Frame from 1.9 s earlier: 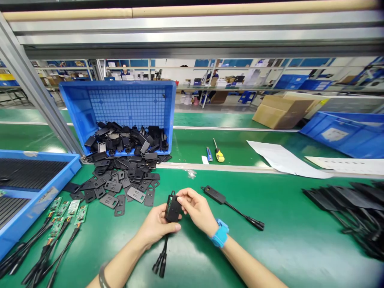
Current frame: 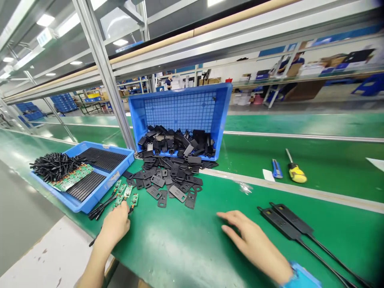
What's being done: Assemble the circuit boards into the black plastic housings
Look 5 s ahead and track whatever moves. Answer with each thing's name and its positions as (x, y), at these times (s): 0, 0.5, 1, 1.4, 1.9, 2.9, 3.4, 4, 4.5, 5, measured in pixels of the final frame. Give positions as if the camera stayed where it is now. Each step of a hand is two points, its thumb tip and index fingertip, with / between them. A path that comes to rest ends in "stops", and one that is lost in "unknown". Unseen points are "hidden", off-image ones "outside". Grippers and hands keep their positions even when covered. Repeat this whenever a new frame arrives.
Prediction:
green circuit board with cables: (134, 200) (217, 202) (211, 202) (214, 195) (212, 207) (202, 207) (202, 207) (201, 206) (210, 218) (210, 217)
black plastic housing shell: hidden hidden hidden (193, 176) (208, 204) (204, 207) (204, 207) (203, 206) (210, 217) (210, 217)
left hand: (122, 217)/(128, 211) (182, 177)/(185, 172) (181, 161)/(180, 156) (192, 167)/(194, 166) (214, 209)/(212, 194) (208, 199)/(203, 195) (207, 199)/(204, 196) (208, 199)/(205, 195) (222, 220)/(220, 222) (221, 220)/(221, 222)
right hand: (224, 224)/(215, 216) (223, 212)/(220, 215) (226, 210)/(219, 206) (236, 206)/(232, 205) (229, 214)/(228, 217) (212, 219)/(219, 233) (216, 216)/(214, 231) (211, 215)/(216, 231) (220, 215)/(213, 213) (220, 216)/(214, 215)

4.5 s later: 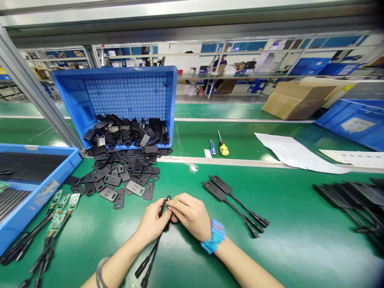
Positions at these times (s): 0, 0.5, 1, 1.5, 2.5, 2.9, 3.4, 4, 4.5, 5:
green circuit board with cables: (165, 209) (166, 208) (166, 208) (166, 209) (160, 198) (162, 198) (169, 203) (168, 204) (200, 193) (213, 190)
black plastic housing shell: (164, 210) (164, 209) (164, 209) (165, 211) (159, 199) (162, 199) hidden hidden hidden hidden
black plastic cover: hidden hidden hidden hidden (153, 172) (173, 186) (170, 202) (169, 202) hidden hidden
green circuit board with cables: (73, 202) (73, 202) (73, 202) (73, 202) (73, 202) (73, 202) (73, 202) (73, 202) (73, 202) (72, 211)
left hand: (174, 209)/(173, 210) (174, 210)/(174, 210) (175, 210)/(174, 209) (172, 213)/(175, 213) (170, 205)/(166, 194) (175, 211)/(171, 199) (180, 219)/(177, 206) (177, 211)/(176, 197) (157, 216)/(159, 194) (35, 259)/(37, 255)
right hand: (172, 206)/(166, 205) (171, 207)/(167, 207) (173, 207)/(167, 205) (172, 205)/(170, 207) (151, 176)/(150, 169) (175, 179)/(173, 178) (173, 197)/(174, 191) (173, 194)/(169, 196) (206, 198)/(201, 187) (179, 208)/(175, 200)

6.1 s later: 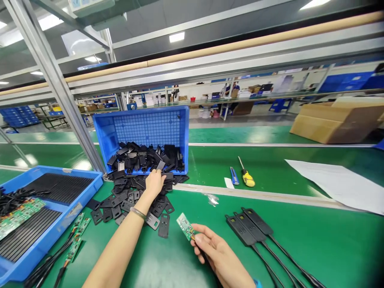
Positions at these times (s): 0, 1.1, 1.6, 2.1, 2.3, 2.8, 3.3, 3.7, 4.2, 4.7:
green circuit board with cables: (185, 226) (183, 228) (179, 234) (177, 234) (176, 234) (180, 243) (184, 247) (185, 246) (180, 235) (178, 231)
black plastic housing shell: (160, 166) (179, 229) (179, 236) (178, 236) (177, 236) (181, 247) (184, 249) (184, 249) (179, 237) (176, 233)
left hand: (165, 176)/(163, 173) (183, 234)/(180, 211) (180, 227)/(180, 222) (180, 227)/(178, 223) (178, 227)/(176, 222) (188, 234)/(186, 230) (196, 250)/(196, 254) (192, 248)/(193, 249) (189, 238)/(187, 231) (188, 237)/(183, 228)
right hand: (195, 233)/(190, 226) (198, 240)/(190, 228) (188, 248)/(190, 241) (187, 247)/(191, 264) (187, 245)/(189, 259) (188, 243)/(191, 251) (192, 245)/(187, 244) (191, 237)/(193, 242) (194, 191)/(195, 194) (187, 194)/(184, 187)

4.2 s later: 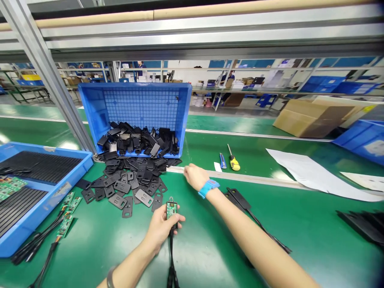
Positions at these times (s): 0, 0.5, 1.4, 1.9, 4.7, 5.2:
green circuit board with cables: (172, 211) (170, 208) (181, 218) (180, 220) hidden hidden
black plastic cover: hidden (173, 168) (186, 217) (183, 219) hidden hidden
left hand: (182, 213)/(179, 208) (181, 213)/(175, 205) (198, 238)/(193, 220) (194, 226)/(190, 215) unknown
right hand: (186, 173)/(186, 175) (179, 175)/(177, 169) (188, 206)/(189, 205) (186, 201)/(187, 214) unknown

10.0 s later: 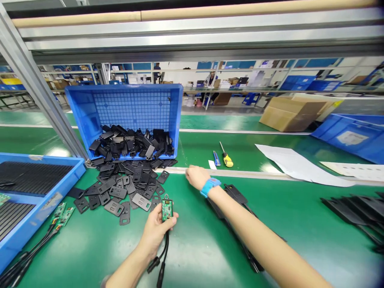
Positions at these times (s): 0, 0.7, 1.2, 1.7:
green circuit board with cables: (167, 210) (169, 210) (178, 219) (179, 218)
black plastic cover: hidden (181, 187) (179, 217) (180, 217)
left hand: (179, 216)/(174, 206) (181, 219)/(174, 209) (193, 235)/(187, 219) (190, 230)/(187, 219)
right hand: (187, 174)/(188, 177) (184, 181)/(181, 177) (183, 212)/(184, 209) (186, 209)/(185, 208)

